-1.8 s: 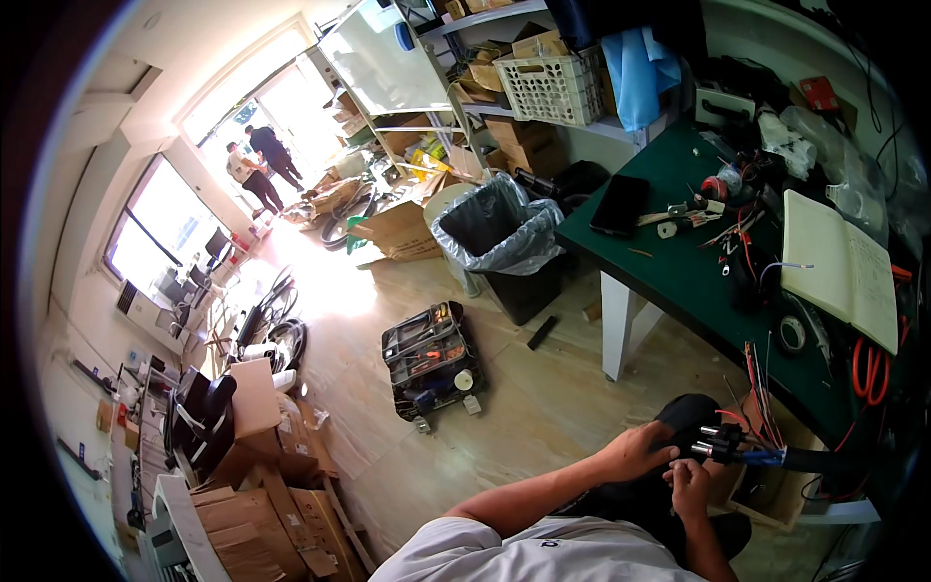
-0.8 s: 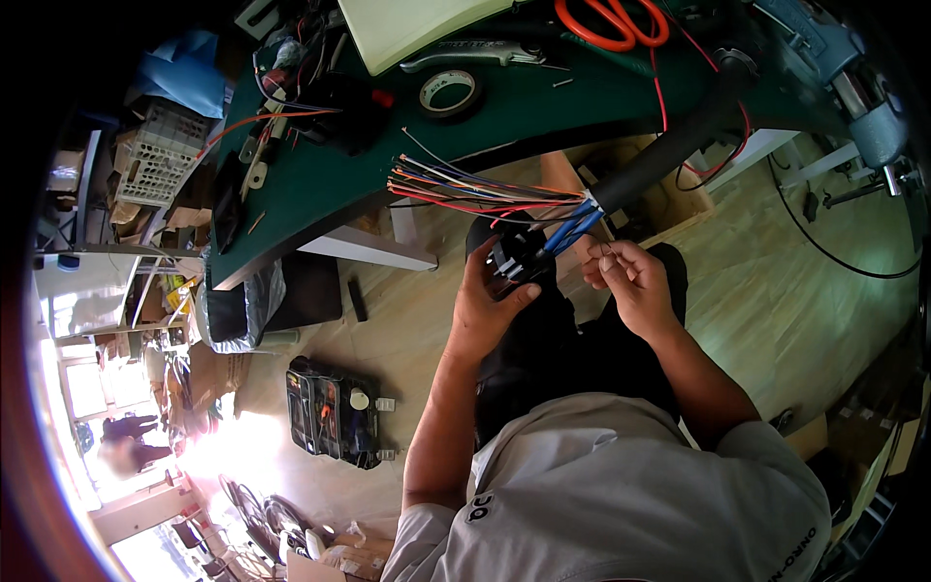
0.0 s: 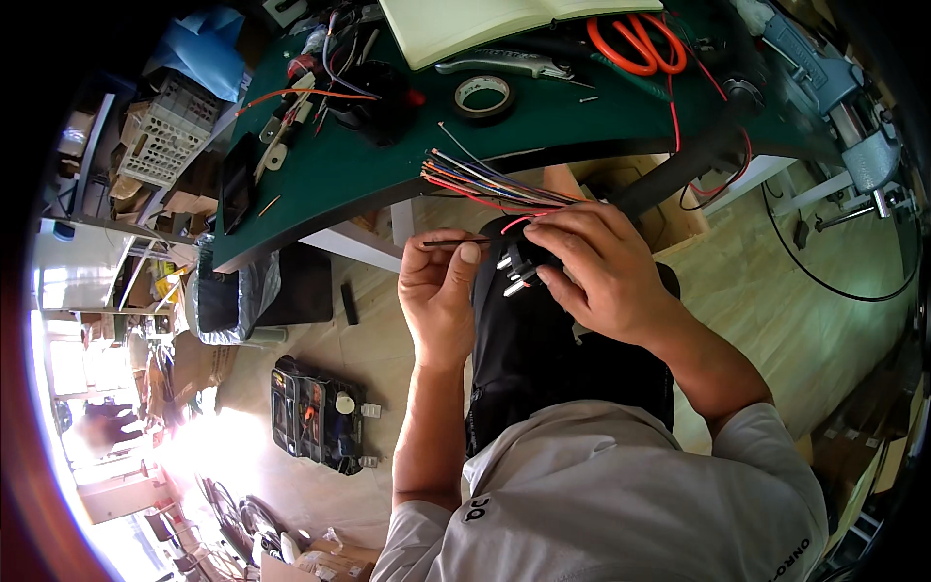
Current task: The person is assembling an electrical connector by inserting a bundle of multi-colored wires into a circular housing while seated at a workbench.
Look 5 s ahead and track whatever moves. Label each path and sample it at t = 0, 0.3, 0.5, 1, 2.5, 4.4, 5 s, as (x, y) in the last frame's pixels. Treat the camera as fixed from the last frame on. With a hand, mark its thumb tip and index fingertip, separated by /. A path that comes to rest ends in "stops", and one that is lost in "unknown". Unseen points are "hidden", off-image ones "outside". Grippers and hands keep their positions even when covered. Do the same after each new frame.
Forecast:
thick black cable with colored wires and pin connector: (535, 256) (537, 256) (571, 240) stops
left hand: (468, 246)/(460, 235) (444, 290)/(433, 281) (411, 290)/(409, 283) (476, 279)/(476, 279) (527, 227)/(521, 205) (494, 228)/(498, 219) (550, 301)/(518, 236)
right hand: (549, 265)/(538, 232) (552, 256)/(545, 236) (613, 212)/(616, 195) (647, 215)/(650, 199) (640, 236)/(638, 226) (686, 271)/(685, 255) (664, 267)/(665, 244)

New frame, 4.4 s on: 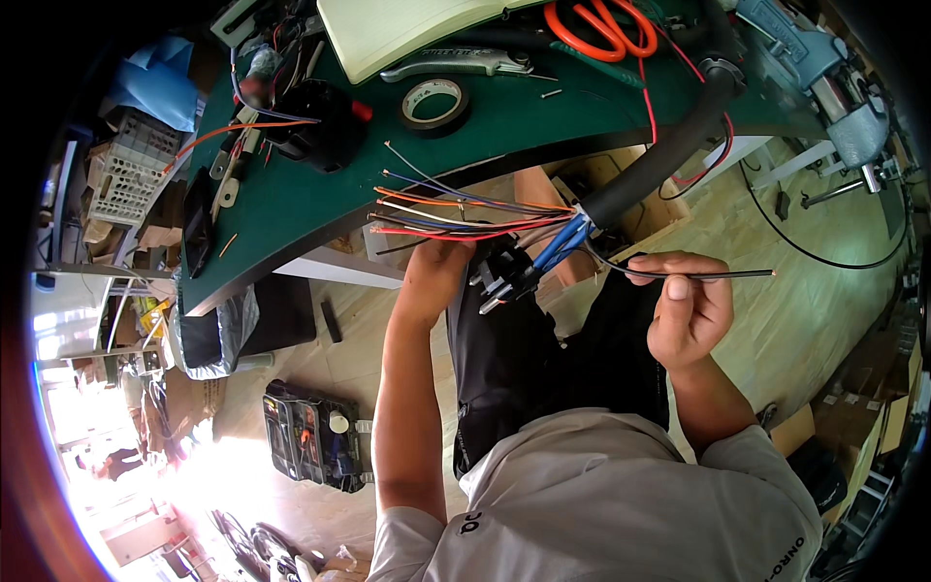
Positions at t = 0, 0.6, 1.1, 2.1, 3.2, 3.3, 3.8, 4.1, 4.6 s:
left hand: (464, 241)/(468, 229) (529, 314)/(489, 248) (547, 303)/(503, 243) (541, 315)/(476, 240) (527, 315)/(471, 244) (529, 318)/(472, 244) (533, 316)/(476, 236) (532, 312)/(474, 241) (534, 306)/(478, 245)
right hand: (673, 278)/(671, 260) (649, 278)/(648, 253) (631, 304)/(626, 292) (666, 208)/(652, 171) (668, 145)/(644, 116) (661, 148)/(639, 119) (654, 150)/(636, 123) (661, 156)/(643, 129) (623, 311)/(615, 285)

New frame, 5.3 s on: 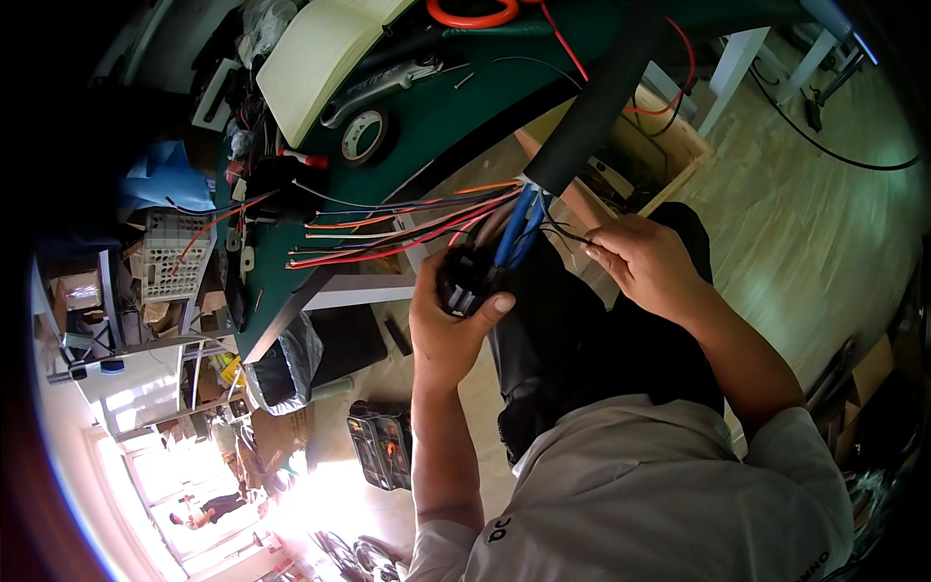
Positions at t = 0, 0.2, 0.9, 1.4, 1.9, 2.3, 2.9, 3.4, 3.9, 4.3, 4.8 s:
thick black cable with colored wires and pin connector: (511, 236) (504, 235) (468, 220) (429, 212) (401, 217) (458, 229) (484, 227) (512, 214) (527, 210) (451, 195) (366, 181)
left hand: (515, 298)/(459, 253) (509, 298)/(453, 254) (455, 310)/(407, 256) (413, 304)/(374, 248) (401, 273)/(360, 231) (448, 298)/(389, 229) (475, 294)/(414, 239) (493, 292)/(427, 230) (506, 279)/(444, 223) (430, 271)/(381, 214) (327, 252)/(318, 207)
right hand: (595, 243)/(596, 239) (609, 191)/(611, 183) (601, 153)/(556, 156) (529, 192)/(492, 179) (487, 213)/(472, 204) (532, 196)/(509, 191) (553, 199)/(529, 196) (554, 206)/(544, 198) (567, 195)/(557, 187) (545, 177)/(521, 169) (466, 150)/(441, 153)

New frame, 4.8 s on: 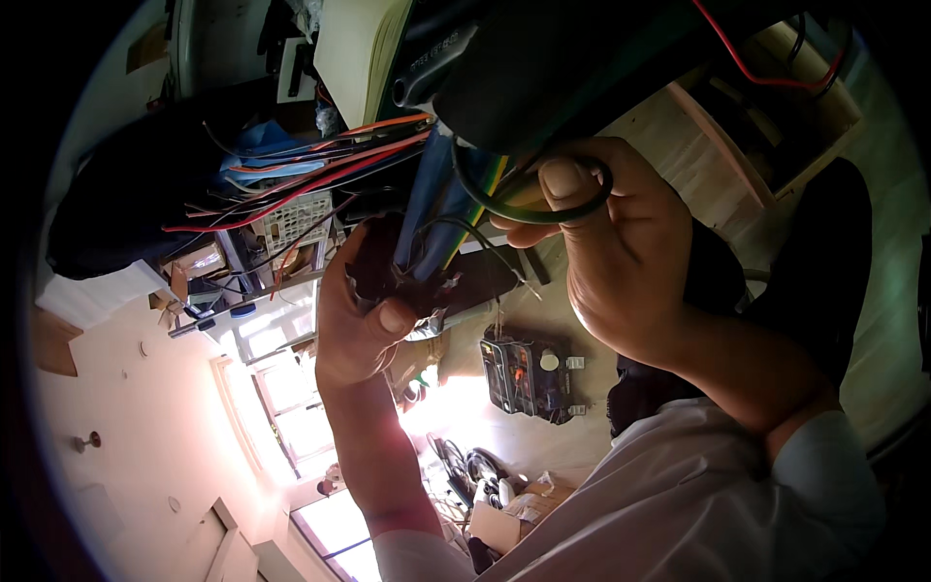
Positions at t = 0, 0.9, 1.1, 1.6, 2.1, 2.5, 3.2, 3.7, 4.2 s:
thick black cable with colored wires and pin connector: (435, 211) (431, 216) (442, 214) (434, 204) (359, 164) (294, 139) (499, 196) (520, 194) (536, 196)
left hand: (396, 314)/(405, 211) (391, 317)/(396, 206) (410, 324)/(404, 204) (456, 303)/(311, 226) (356, 238)/(220, 227) (333, 224)/(230, 185) (528, 263)/(440, 201) (556, 279)/(478, 204) (559, 274)/(480, 202)
right hand: (550, 169)/(523, 163) (487, 246)/(484, 229) (474, 250)/(467, 225) (457, 252)/(455, 238) (367, 245)/(367, 211) (437, 138)/(438, 114) (538, 223)/(524, 197) (553, 218)/(546, 209) (551, 217)/(570, 221)

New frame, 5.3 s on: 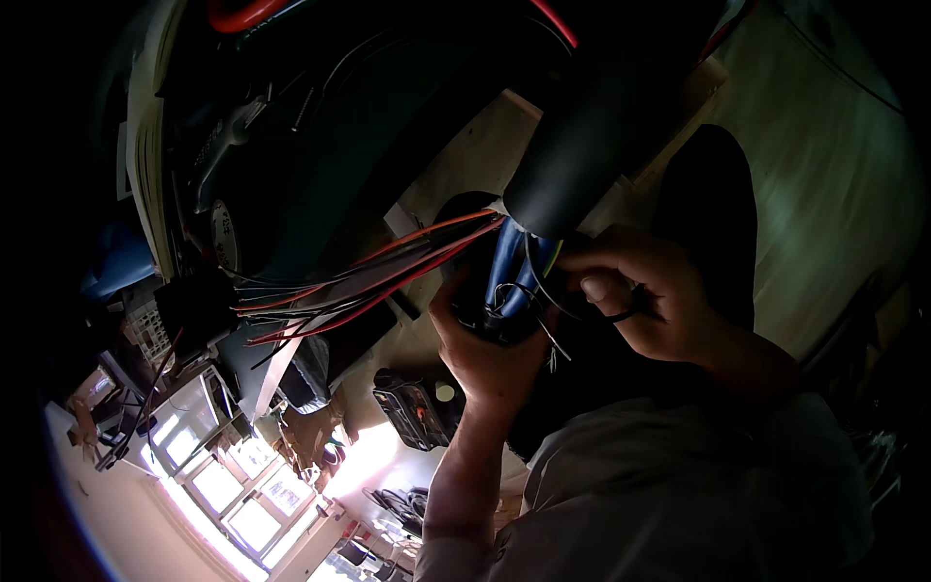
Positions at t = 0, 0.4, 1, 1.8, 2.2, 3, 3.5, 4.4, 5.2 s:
thick black cable with colored wires and pin connector: (514, 266) (497, 301) (539, 257) (554, 225) (554, 247) hidden hidden (566, 220) (563, 223)
left hand: (556, 295)/(460, 269) (547, 312)/(462, 269) (535, 288)/(435, 274) (536, 321)/(459, 271) (451, 353)/(473, 274) unknown
right hand: (579, 285)/(564, 265) (606, 340)/(605, 292) (584, 327)/(570, 305) (600, 260)/(574, 242) (628, 242)/(604, 214) unknown

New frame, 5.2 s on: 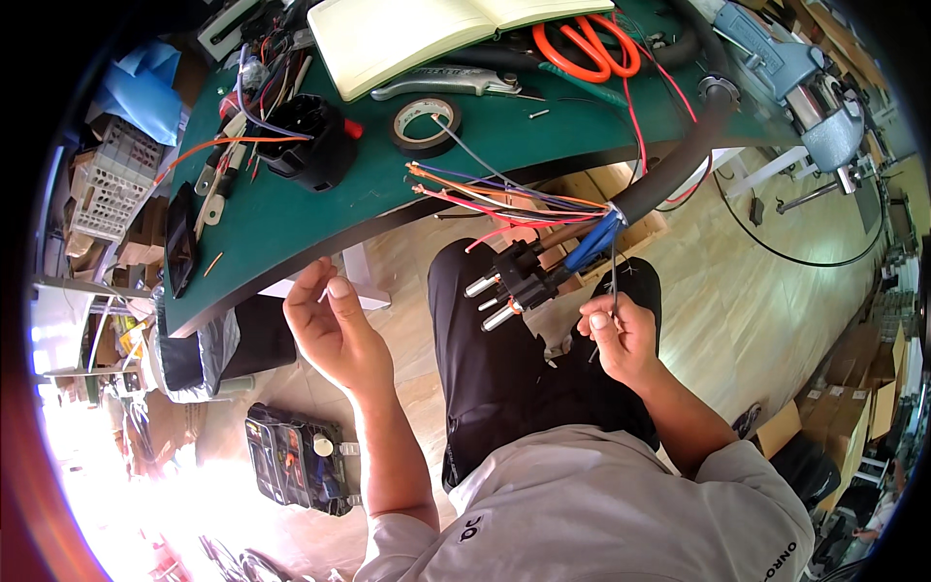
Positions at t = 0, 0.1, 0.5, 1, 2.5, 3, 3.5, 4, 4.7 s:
thick black cable with colored wires and pin connector: (579, 250) (579, 250) (577, 250) (579, 252) (581, 251) (579, 250) (584, 350) stops
black circular connector housing with orange and purple wires: (308, 143) (308, 143) (308, 143) (304, 138) (407, 210) (345, 217) (527, 67) outside outside
left hand: (338, 278)/(321, 267) (341, 276)/(324, 264) (336, 260)/(289, 253) (343, 163)/(247, 148) (455, 228)/(306, 162) (431, 217)/(255, 176) (537, 172)/outside unknown
right hand: (590, 316)/(587, 313) (591, 321)/(588, 317) (593, 319)/(588, 324) (591, 318)/(589, 326) (591, 314)/(595, 320) (634, 310)/(635, 290) (664, 288)/outside unknown

